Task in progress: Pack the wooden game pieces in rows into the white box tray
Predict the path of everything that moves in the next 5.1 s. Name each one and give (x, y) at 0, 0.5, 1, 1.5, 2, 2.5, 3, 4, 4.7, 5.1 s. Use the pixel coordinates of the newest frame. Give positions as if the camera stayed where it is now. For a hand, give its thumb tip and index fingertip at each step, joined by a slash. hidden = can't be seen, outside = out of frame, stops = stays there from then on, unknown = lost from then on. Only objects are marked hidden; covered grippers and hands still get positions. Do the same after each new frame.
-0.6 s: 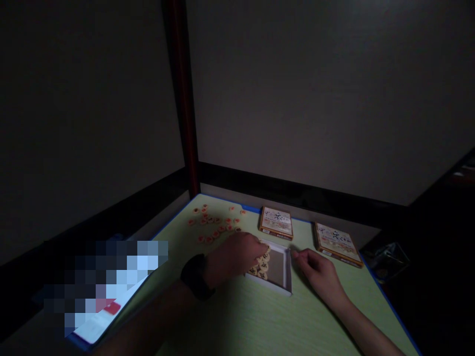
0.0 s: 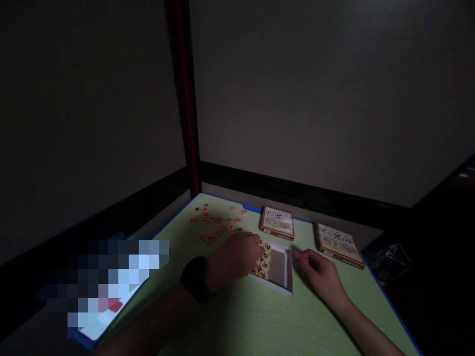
left hand: (257, 261)/(255, 262) (206, 215)/(210, 215) (214, 218)/(216, 219) (254, 265)/(254, 268) (251, 263)/(256, 271) (248, 257)/(252, 265) (254, 272)/(245, 274) (199, 214)/(202, 214) (204, 218)/(203, 218) (205, 217)/(204, 216)
right hand: (294, 253)/(300, 268) (294, 254)/(301, 269) (294, 253)/(300, 268) (294, 253)/(299, 268) (295, 254)/(300, 268) (270, 270)/(266, 273) (267, 265)/(264, 271) (293, 245)/(292, 248) stops

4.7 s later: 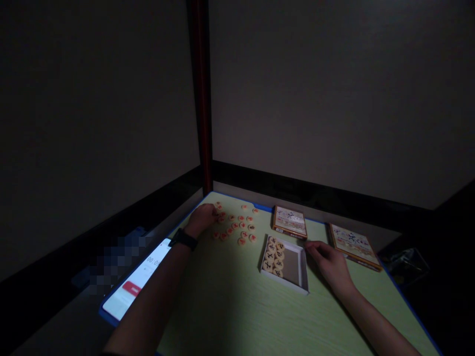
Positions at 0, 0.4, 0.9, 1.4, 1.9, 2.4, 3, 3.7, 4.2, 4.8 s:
round wooden piece, black character: hidden hidden hidden (294, 253) (296, 252) (281, 262) (279, 262) hidden hidden hidden
round wooden piece, black character: (251, 227) (251, 227) (251, 227) (251, 227) (251, 227) (251, 227) (251, 227) (261, 227) (270, 226) (280, 259)
left hand: (217, 216)/(215, 216) (218, 215)/(217, 214) (230, 211)/(231, 210) (290, 260)/(290, 258) (321, 314)/(310, 313) outside outside outside outside outside
right hand: (306, 244)/(304, 248) (306, 245)/(304, 248) (307, 245)/(303, 248) (294, 259)/(291, 258) (297, 253)/(294, 250) (283, 263)/(278, 264) (279, 266)/(276, 276) unknown

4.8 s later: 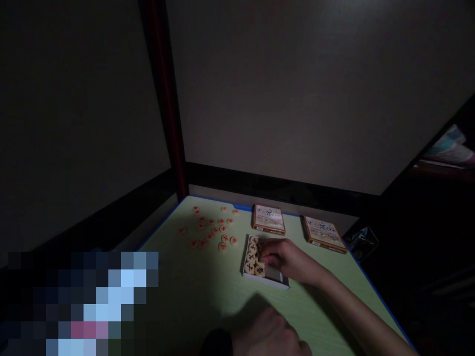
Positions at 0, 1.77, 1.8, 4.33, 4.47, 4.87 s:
round wooden piece, black character: hidden hidden hidden (239, 217) (261, 232) (263, 242)
right hand: (266, 260)/(266, 272) (245, 223)/(241, 224) (250, 226)/(246, 227) (235, 215)/(234, 211) (262, 234)/(261, 232) (267, 247)/(263, 247)

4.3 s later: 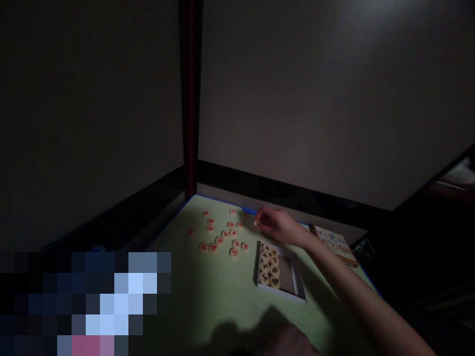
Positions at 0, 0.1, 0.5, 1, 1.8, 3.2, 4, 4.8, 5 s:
round wooden piece, black character: (256, 222) (280, 241) (282, 252) stops
right hand: (250, 220)/(249, 216) (278, 242)/(277, 240) (281, 256)/(278, 256) (282, 255)/(275, 256) (293, 259)/(289, 258) (249, 242)/(241, 239) (237, 233)/(236, 234) (290, 259)/(287, 261) (288, 257)/(287, 259)

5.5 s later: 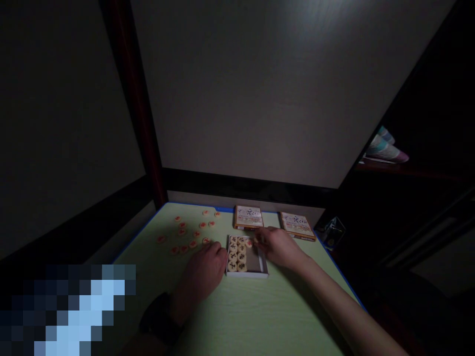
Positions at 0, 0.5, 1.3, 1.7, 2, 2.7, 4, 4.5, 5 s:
left hand: (223, 258)/(224, 262) (224, 257)/(224, 263) (224, 258)/(225, 264) (193, 234)/(194, 231) (199, 240)/(204, 236) (246, 249)/(248, 247) (211, 242)/(207, 244) (212, 243)/(207, 244) (215, 239)/(213, 238)
right hand: (258, 244)/(256, 241) (257, 248)/(254, 242) (258, 248)/(254, 244) (252, 240)/(251, 238) (253, 234)/(250, 237) (254, 232)/(252, 239) (255, 256)/(251, 255) (251, 258)/(251, 255) (253, 247)/(252, 250)

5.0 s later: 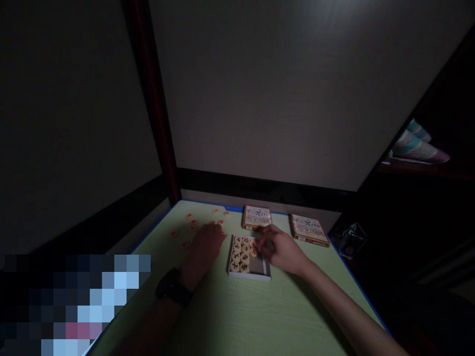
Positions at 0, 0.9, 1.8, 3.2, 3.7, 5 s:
round wooden piece, red character: (215, 211) (215, 211) (215, 211) (209, 208) (234, 215) hidden
round wooden piece, red character: (212, 246) (212, 246) (212, 246) (211, 231) (218, 235) (251, 245)
left hand: (223, 237)/(222, 236) (234, 243)/(235, 242) (206, 236)/(200, 232) (212, 233)/(215, 233) (218, 235)/(224, 234) (249, 254)/(247, 255)
right hand: (260, 247)/(259, 250) (265, 259)/(261, 260) (267, 252)/(261, 255) (216, 215)/(212, 215) (238, 219)/(233, 217) (251, 251)/(251, 249)

